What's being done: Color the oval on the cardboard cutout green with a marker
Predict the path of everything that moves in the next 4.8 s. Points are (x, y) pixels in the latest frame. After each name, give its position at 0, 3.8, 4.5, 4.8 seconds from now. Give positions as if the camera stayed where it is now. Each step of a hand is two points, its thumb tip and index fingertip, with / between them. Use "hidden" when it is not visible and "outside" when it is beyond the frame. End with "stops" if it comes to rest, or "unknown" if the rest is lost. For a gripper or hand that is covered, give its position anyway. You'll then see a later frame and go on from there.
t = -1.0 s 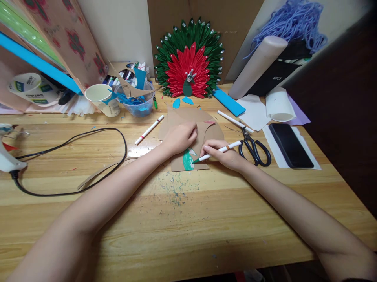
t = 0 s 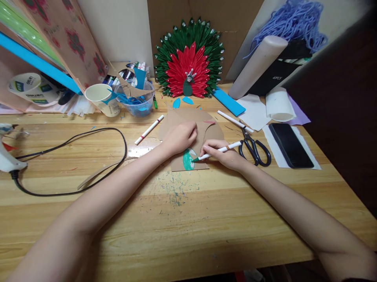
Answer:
left hand: (196, 130)/(195, 135) (170, 101)/(168, 86) (194, 137)/(196, 140) (195, 140)/(194, 142)

